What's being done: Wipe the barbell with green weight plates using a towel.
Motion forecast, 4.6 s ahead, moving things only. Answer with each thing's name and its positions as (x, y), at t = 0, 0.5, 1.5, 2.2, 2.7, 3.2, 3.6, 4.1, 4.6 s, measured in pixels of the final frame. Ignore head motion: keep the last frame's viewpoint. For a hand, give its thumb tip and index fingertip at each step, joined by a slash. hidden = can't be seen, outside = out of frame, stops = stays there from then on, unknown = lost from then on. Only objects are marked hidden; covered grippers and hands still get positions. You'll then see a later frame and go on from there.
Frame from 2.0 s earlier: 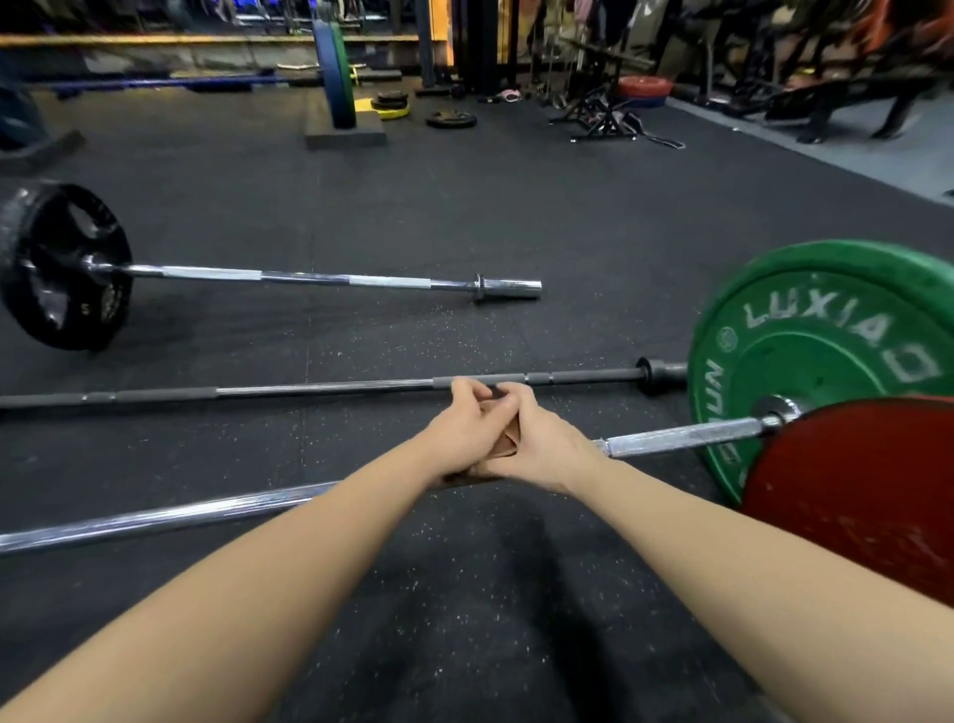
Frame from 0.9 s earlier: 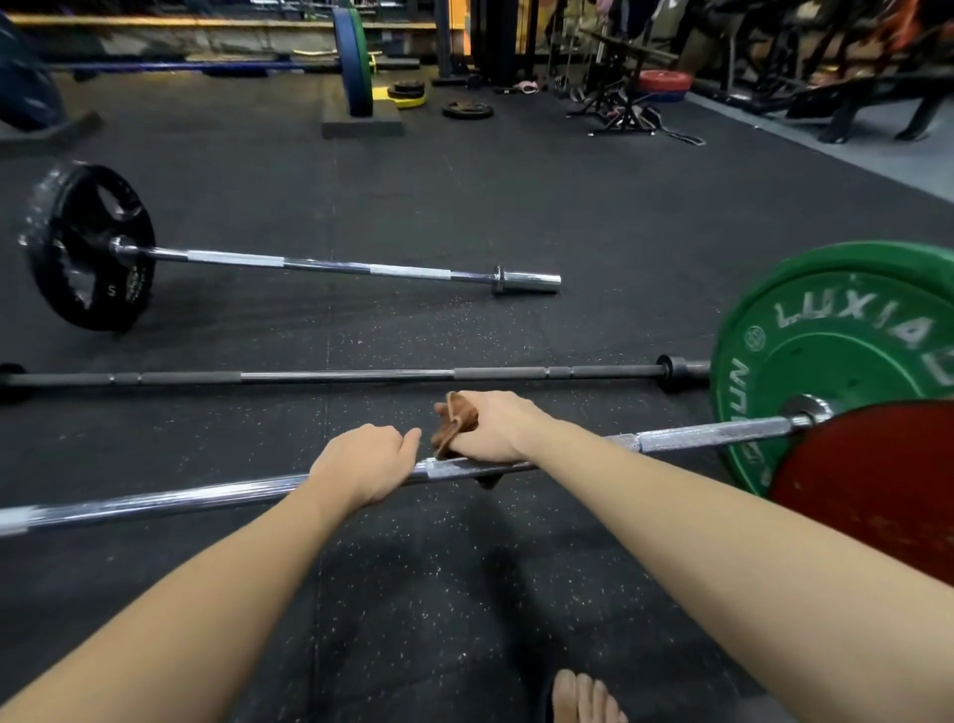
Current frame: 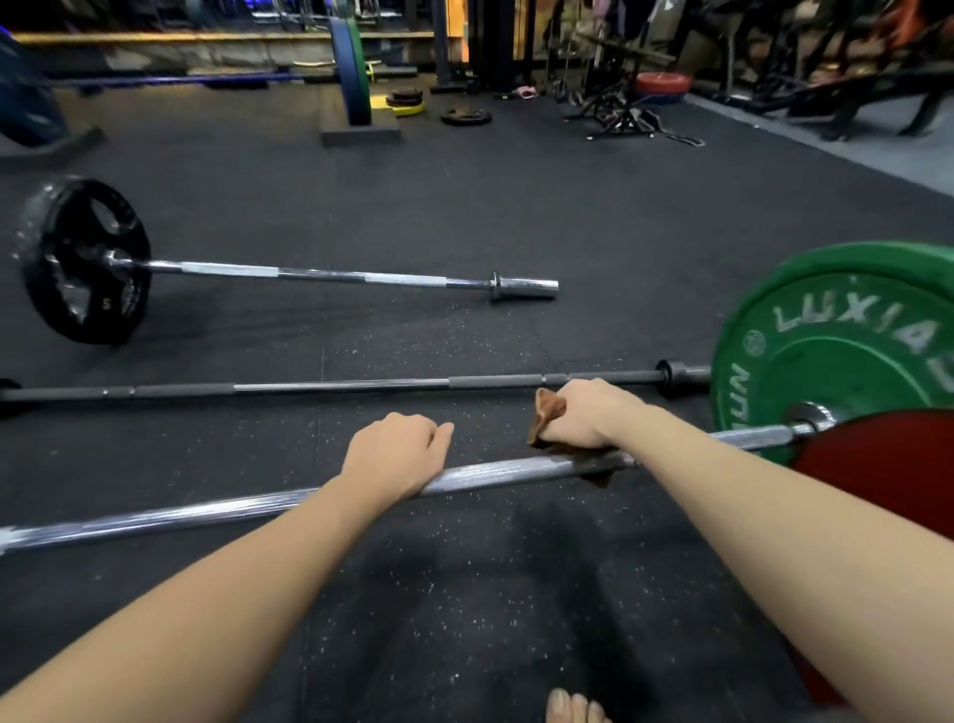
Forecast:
brown towel: (549, 416) (555, 416) (559, 418) (556, 413) (561, 420) (655, 398) (671, 392) (623, 401) (634, 403)
left hand: (445, 418)/(419, 457) (452, 416)/(437, 461) (462, 429)/(445, 464) stops
right hand: (535, 430)/(557, 430) (535, 431)/(563, 435) (552, 428)/(570, 430) (550, 424)/(569, 426) (564, 430)/(574, 428) (654, 409)/(672, 411) (663, 398)/(677, 416) (619, 407)/(636, 418) (635, 406)/(651, 418)

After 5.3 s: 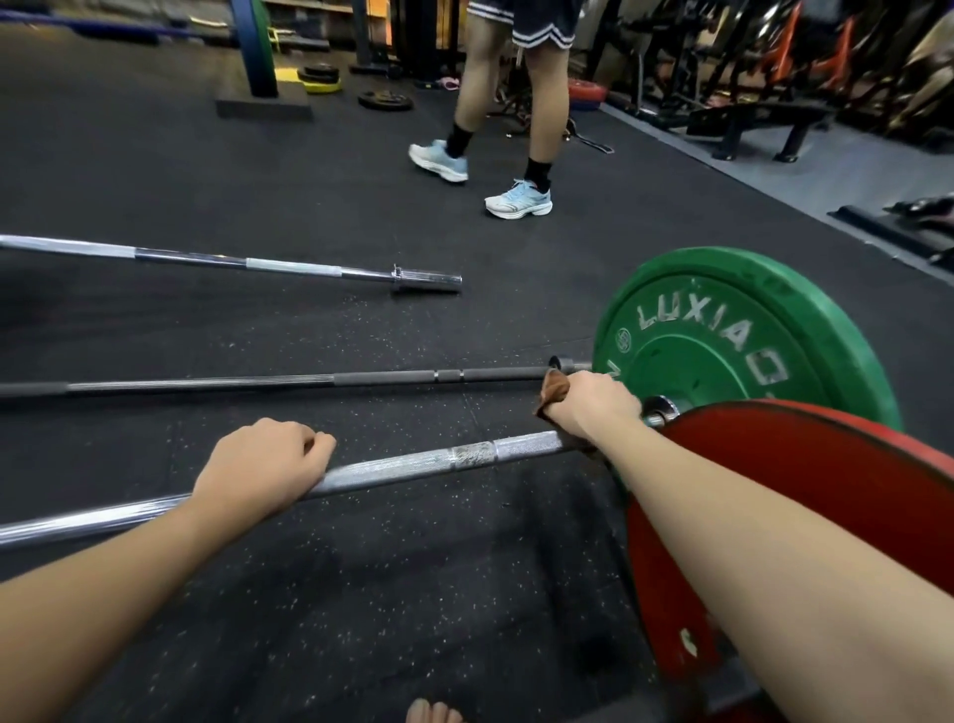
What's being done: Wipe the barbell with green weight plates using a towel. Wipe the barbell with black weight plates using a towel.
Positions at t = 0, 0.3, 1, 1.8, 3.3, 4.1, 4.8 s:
brown towel: (553, 391) (535, 400) (501, 407) (502, 391) (467, 412) (523, 361) (524, 396)
dark grey barbell without plates: (204, 385) (204, 385) (204, 385) (204, 385) (204, 385) (229, 384) (212, 418)
left hand: (314, 426)/(290, 466) (312, 428)/(288, 466) (317, 429)/(293, 469) (314, 425)/(291, 473) (354, 388)/(346, 392) (364, 385)/(345, 377) (371, 408)/(341, 419)
right hand: (551, 391)/(570, 398) (535, 398)/(560, 397) (495, 411)/(521, 408) (491, 390)/(510, 410) (463, 399)/(482, 403) (527, 372)/(537, 365) (524, 393)/(537, 395)

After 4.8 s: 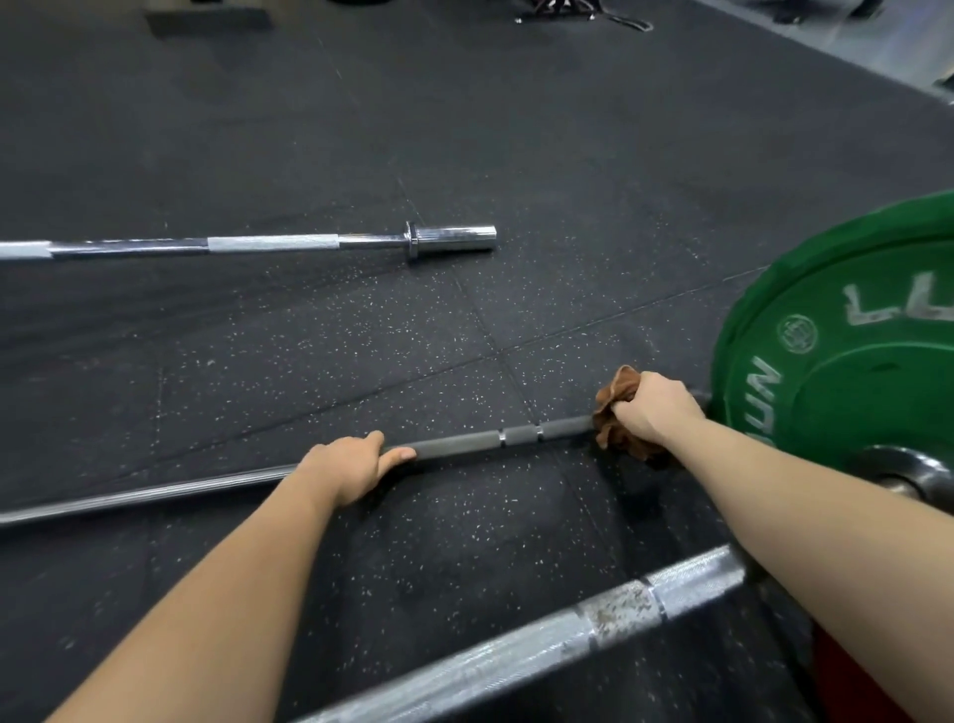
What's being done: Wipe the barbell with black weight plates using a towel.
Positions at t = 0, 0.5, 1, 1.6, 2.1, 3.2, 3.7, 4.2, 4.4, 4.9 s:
brown towel: (617, 408) (615, 345) (620, 446) (607, 400) (603, 394) (575, 405) (568, 406) (512, 422) (514, 418) (482, 429)
dark grey barbell without plates: (194, 489) (200, 470) (198, 483) (198, 483) (197, 483) (195, 482) (193, 483) (169, 489) (170, 491) (160, 489)
left hand: (409, 448)/(370, 463) (408, 431)/(372, 436) (418, 452)/(374, 447) (417, 449)/(375, 445) (418, 448)/(375, 444) (417, 447)/(374, 439) (417, 447)/(375, 442) (337, 455)/(333, 422) (316, 490)/(313, 437) (327, 491)/(313, 433)
right hand: (620, 406)/(636, 404) (634, 370)/(642, 334) (611, 406)/(614, 420) (603, 404)/(643, 391) (610, 398)/(613, 395) (608, 406)/(593, 394) (602, 408)/(586, 399) (539, 405)/(528, 399) (543, 430)/(531, 397) (510, 416)/(502, 397)

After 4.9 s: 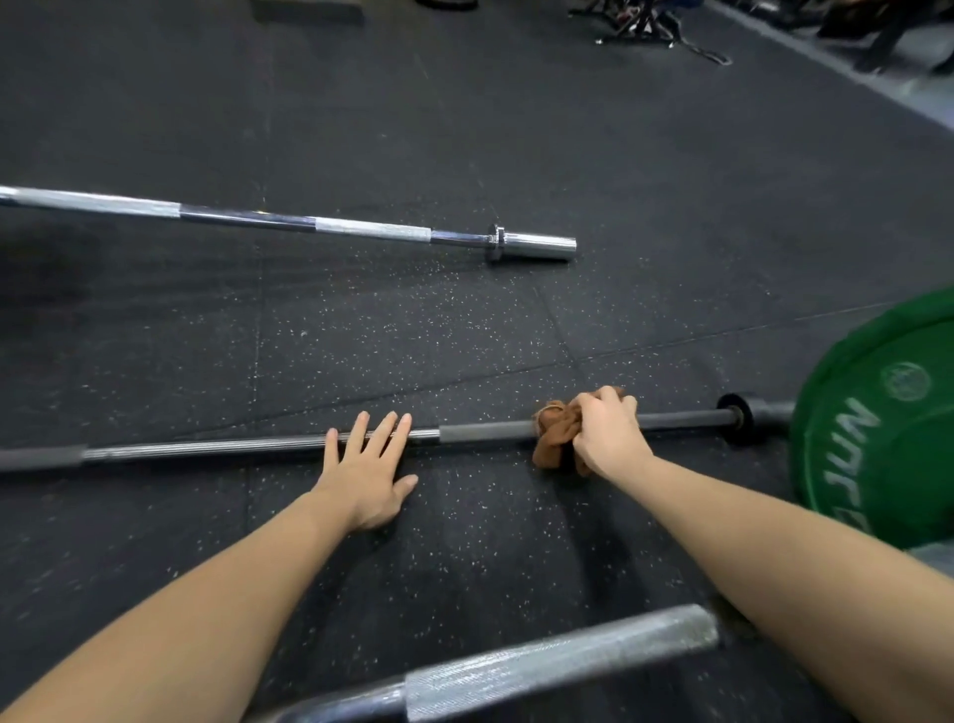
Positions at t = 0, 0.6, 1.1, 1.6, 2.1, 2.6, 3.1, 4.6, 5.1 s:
brown towel: (559, 432) (540, 430) (523, 404) (544, 420) (513, 426) (546, 425) (507, 424) (381, 441) (385, 441)
dark grey barbell without plates: (264, 444) (266, 445) (258, 445) (259, 447) (260, 446) (262, 447) (265, 446) (292, 444) (294, 443)
left hand: (413, 469)/(403, 413) (412, 486)/(401, 416) (411, 485)/(402, 418) (389, 485)/(402, 419) (392, 484)/(403, 417) (405, 491)/(401, 421) (409, 492)/(401, 420) (315, 479)/(325, 412) (237, 506)/(235, 437)
right hand: (590, 423)/(581, 404) (575, 421)/(560, 408) (552, 391)/(540, 385) (465, 436)/(514, 411) (516, 412)/(525, 404) (558, 409)/(572, 397) (516, 404)/(531, 393) (382, 420)/(392, 411) (383, 420)/(396, 407)

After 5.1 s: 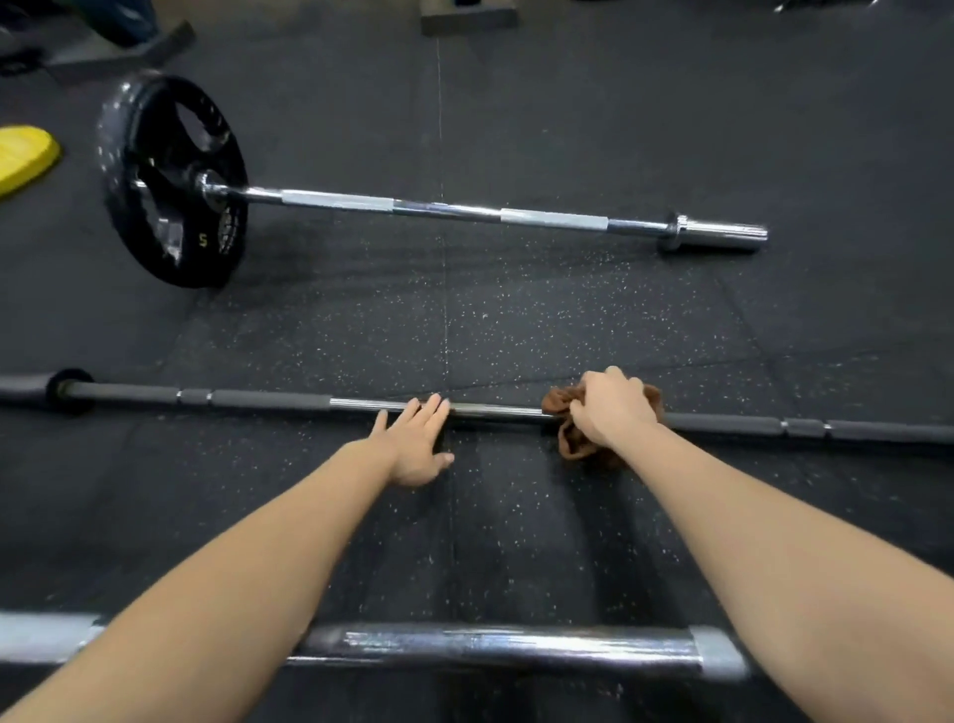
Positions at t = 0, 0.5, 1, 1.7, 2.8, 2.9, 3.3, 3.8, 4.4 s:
brown towel: (577, 419) (575, 422) (551, 419) (535, 408) (459, 394) (496, 399) (446, 369) (445, 417) (354, 381)
left hand: (450, 460)/(445, 401) (459, 470)/(446, 406) (468, 471)/(445, 396) (509, 425)/(519, 389) (444, 402)/(436, 384) (477, 405)/(470, 390) (420, 365)/(414, 352) (423, 410)/(420, 388) (335, 388)/(327, 379)
right hand: (579, 399)/(587, 389) (578, 397)/(591, 389) (542, 402)/(558, 411) (566, 413)/(566, 404) (555, 415)/(558, 406) (556, 415)/(559, 406) (559, 416)/(565, 412) (540, 440)/(559, 411) (418, 420)/(437, 396)

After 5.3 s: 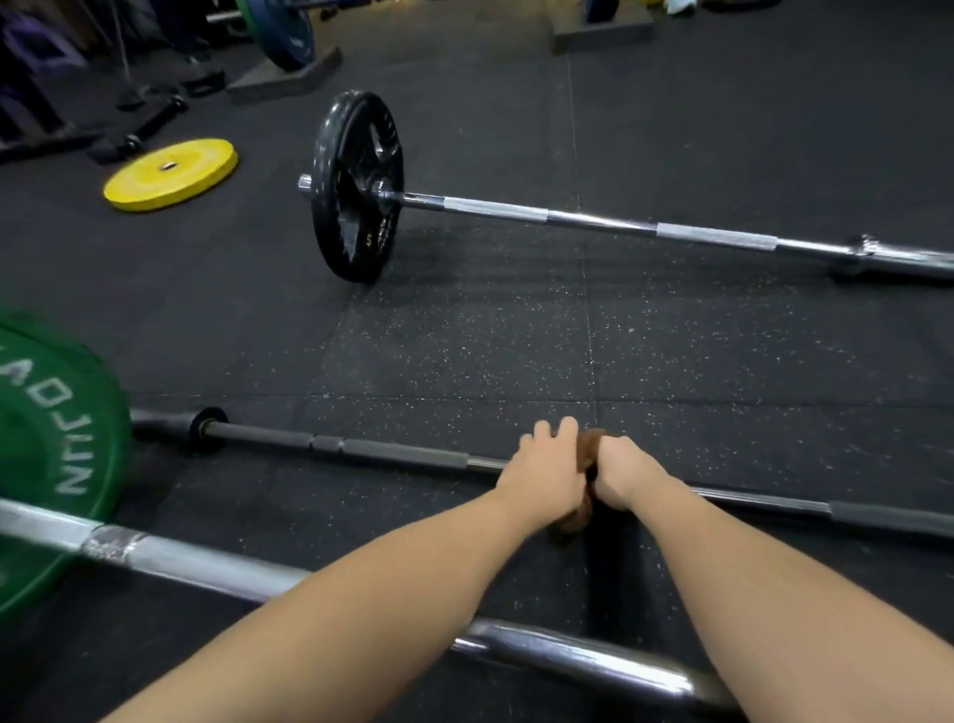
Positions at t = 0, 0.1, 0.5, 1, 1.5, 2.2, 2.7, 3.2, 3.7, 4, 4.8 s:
brown towel: (586, 470) (561, 453) (526, 461) (464, 451) (468, 452) (460, 457) (474, 453) (476, 454) (474, 452) (473, 451) (422, 456)
dark grey barbell without plates: (641, 486) (639, 483) (644, 479) (641, 475) (637, 474) (635, 472) (638, 471) (644, 472) (640, 473) (629, 475) (603, 469)
left hand: (573, 474)/(563, 435) (533, 460)/(528, 421) (538, 445)/(500, 418) (454, 440)/(449, 423) (454, 438)/(458, 422) (456, 462)/(448, 431) (458, 452)/(462, 434) (459, 459)/(462, 434) (458, 452)/(457, 427) (457, 450)/(454, 425) (423, 442)/(422, 426)
right hand: (588, 488)/(581, 471) (572, 495)/(580, 469) (574, 489)/(584, 461) (568, 488)/(582, 454) (567, 488)/(583, 453) (568, 485)/(582, 452) (566, 485)/(582, 450) (567, 486)/(582, 452) (569, 497)/(585, 462) (495, 449)/(513, 423) (474, 460)/(475, 447)

